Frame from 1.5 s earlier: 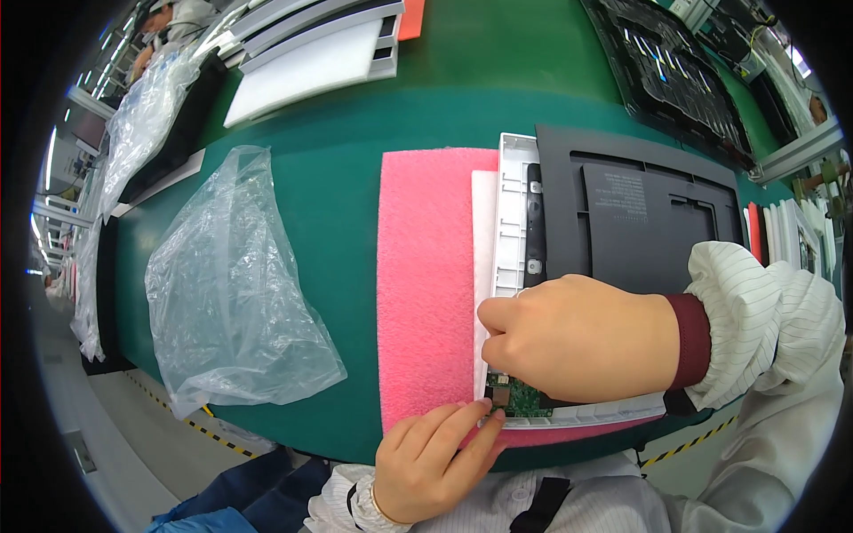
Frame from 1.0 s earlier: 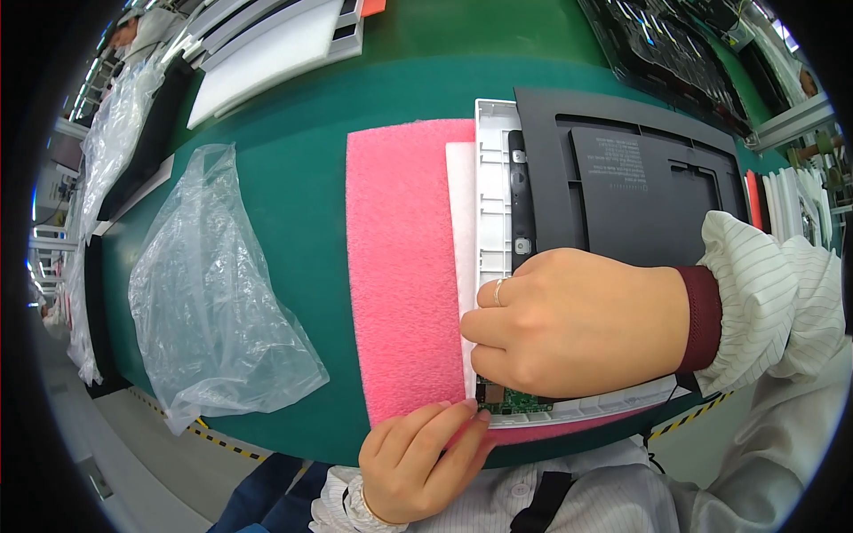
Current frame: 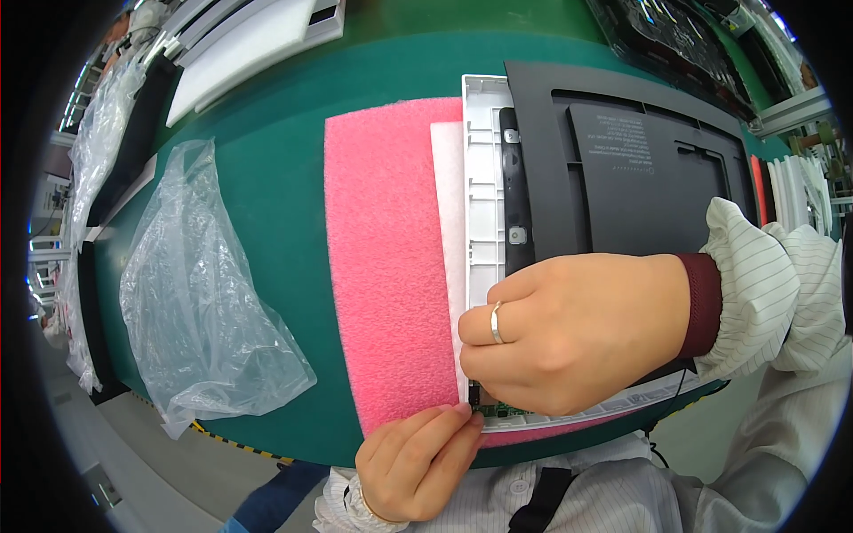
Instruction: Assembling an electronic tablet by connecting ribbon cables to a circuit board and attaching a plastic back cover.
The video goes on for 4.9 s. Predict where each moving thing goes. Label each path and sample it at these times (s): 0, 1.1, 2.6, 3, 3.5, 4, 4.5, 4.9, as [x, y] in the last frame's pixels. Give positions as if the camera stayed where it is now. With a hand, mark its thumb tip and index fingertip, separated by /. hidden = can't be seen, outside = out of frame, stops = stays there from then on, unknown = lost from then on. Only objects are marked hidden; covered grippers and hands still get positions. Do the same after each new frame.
black plastic tablet back cover: [632, 213] [632, 213] [632, 213] [632, 213] [687, 236] [653, 221] [655, 254] [626, 262]
white tablet housing with circuit board: [496, 229] [497, 247] [497, 247] [497, 247] [497, 247] [497, 247] [480, 234] hidden
red and black connector wire: hidden [495, 356] [497, 337] [510, 328] [510, 328] hidden hidden hidden
left hand: [462, 430]/[470, 420] [472, 439]/[468, 414] [469, 389]/[474, 367] [460, 401]/[468, 378] [541, 413]/[539, 377] [544, 379]/[532, 341] [530, 398]/[506, 377] [473, 394]/[459, 368]
right hand: [523, 376]/[531, 362] [537, 377]/[529, 359] [518, 390]/[524, 377] [574, 385]/[563, 352] [762, 264]/[771, 228] [734, 277]/[742, 232] [744, 309]/[752, 261] [721, 318]/[731, 271]

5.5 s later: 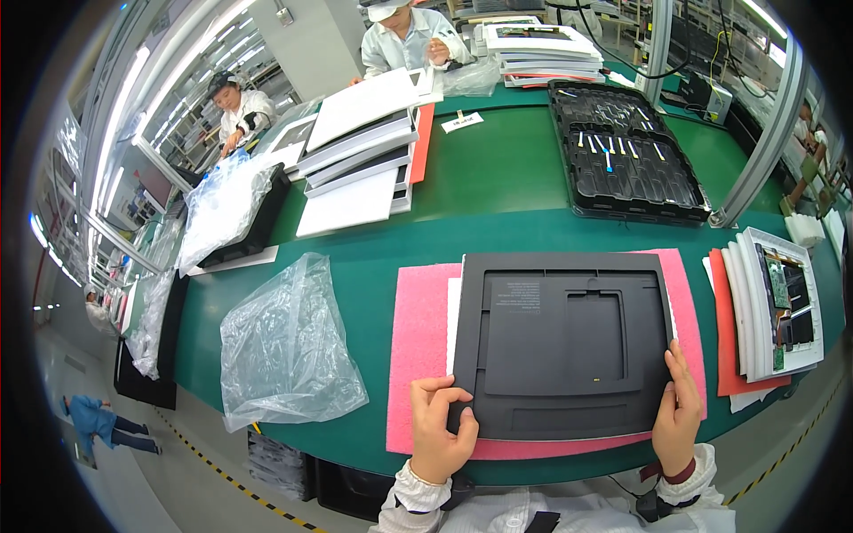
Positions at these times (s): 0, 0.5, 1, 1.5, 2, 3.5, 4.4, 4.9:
black plastic tablet back cover: [565, 344] [561, 346] [562, 347] [563, 347] [561, 347] [555, 340] [542, 335] [567, 301]
left hand: [465, 411]/[464, 396] [466, 420]/[469, 403] [468, 416]/[472, 382] [470, 418]/[476, 386] [473, 415]/[452, 375] [445, 384]/[433, 359] [404, 411]/[415, 365] [300, 416]/[297, 390]
right hand: [673, 388]/[670, 352] [658, 394]/[660, 358] [658, 394]/[658, 365] [663, 399]/[663, 369] [664, 395]/[672, 357] [687, 355]/[683, 332] [670, 375]/[647, 353] [679, 370]/[648, 360]

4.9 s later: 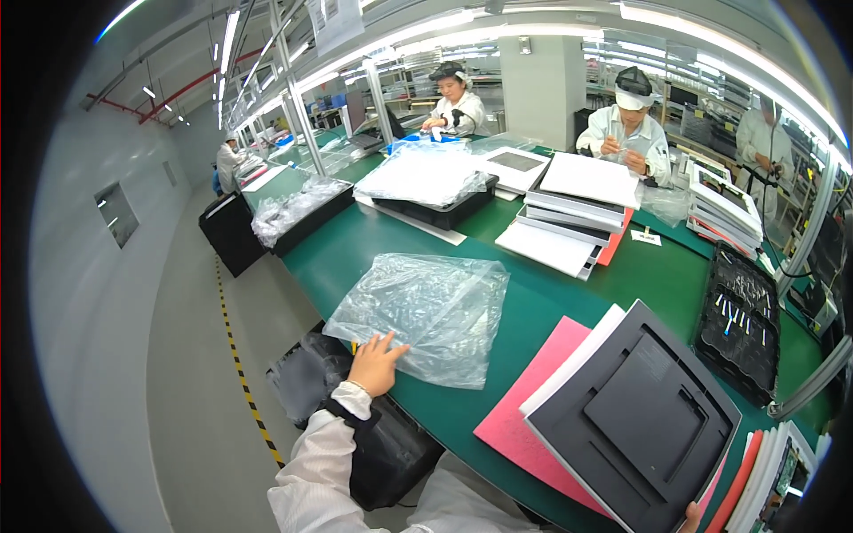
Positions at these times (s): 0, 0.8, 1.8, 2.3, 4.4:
black plastic tablet back cover: [640, 416] [659, 427] [584, 410] [488, 426] [492, 314]
clear plastic bag: [426, 314] [374, 287] [355, 262] [363, 256] [363, 256]
left hand: [390, 366]/[406, 347] [360, 319]/[342, 302] [341, 297]/[335, 283] [381, 426]/[404, 422] [489, 380]/[493, 355]
right hand: [687, 504]/[668, 490] [693, 513]/[674, 503] [658, 495]/[664, 457] [576, 467]/[574, 428] outside

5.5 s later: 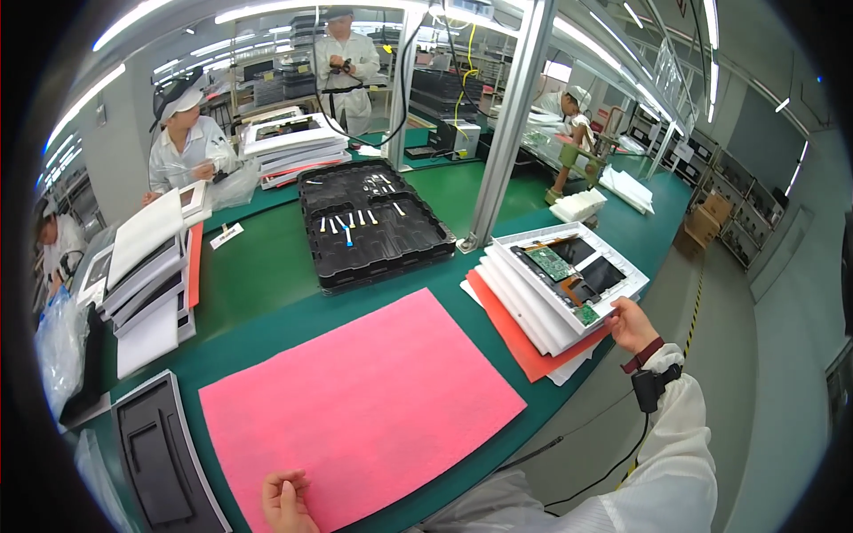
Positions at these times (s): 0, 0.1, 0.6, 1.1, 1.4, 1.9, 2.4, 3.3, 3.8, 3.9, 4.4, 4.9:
white tablet housing with circuit board: [569, 270] [570, 266] [567, 272] [570, 279] [568, 276] [570, 272] [574, 265] [342, 386] [358, 390] [355, 387] [358, 396] [363, 405]
left hand: [286, 482]/[288, 471] [288, 483]/[292, 471] [340, 499]/[347, 491] [525, 434]/[521, 424] [548, 334]/[538, 331] [564, 312]/[548, 325] [558, 307]/[548, 300] [274, 498]/[267, 459] [276, 488]/[267, 469] [258, 436]/[247, 402] [260, 414]/[247, 387] [263, 422]/[248, 386]
right hand: [610, 300]/[608, 305] [614, 289]/[612, 292] [603, 304]/[602, 309] [605, 311]/[606, 330] [599, 311]/[596, 336] [602, 312]/[589, 335] [631, 290]/[604, 284] [444, 399]/[428, 365] [463, 430]/[460, 378] [464, 434]/[456, 384] [473, 432]/[474, 378] [490, 358]/[488, 341]

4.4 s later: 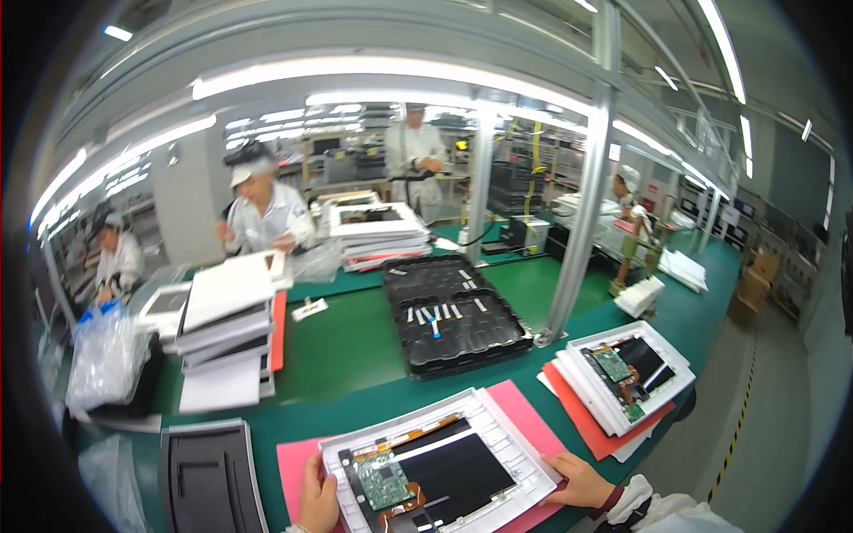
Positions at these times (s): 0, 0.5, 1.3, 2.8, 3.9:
left hand: [332, 475]/[322, 449] [333, 482]/[324, 448] [338, 485]/[324, 457] [338, 493]/[324, 461] [334, 496]/[325, 459]
right hand: [538, 505]/[543, 458] [562, 439]/[561, 424] [445, 340]/[446, 327] [450, 330]/[462, 327] [454, 327]/[459, 329]

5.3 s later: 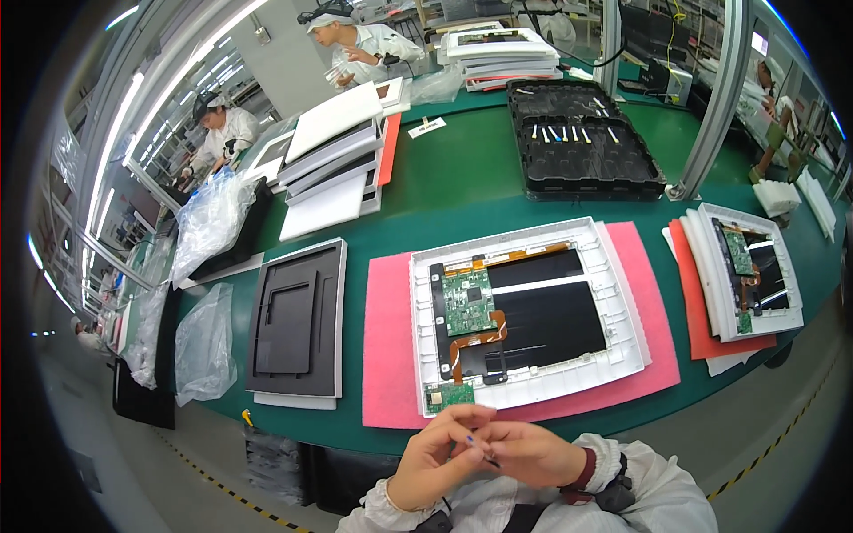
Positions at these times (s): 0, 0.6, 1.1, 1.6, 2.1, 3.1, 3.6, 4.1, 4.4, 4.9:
small ribbon cable with blue tip: [475, 444] [510, 406] [582, 385] [634, 363] [592, 366] [601, 385] [583, 377] [554, 351] [536, 355] [529, 353]
left hand: [482, 451]/[483, 448] [454, 413]/[444, 384] [422, 400]/[409, 370] [467, 408]/[476, 384] [519, 349]/[517, 333] [513, 362]/[524, 341] [513, 359]/[522, 336] [510, 359]/[519, 329] stops
right hand: [497, 441]/[467, 447] [515, 417]/[504, 423] [586, 395]/[574, 402] [637, 375]/[627, 380] [596, 376]/[589, 380] [604, 393]/[596, 398] [591, 386]/[584, 397] [553, 362]/[550, 372] [539, 358]/[537, 372] [530, 355]/[527, 370]

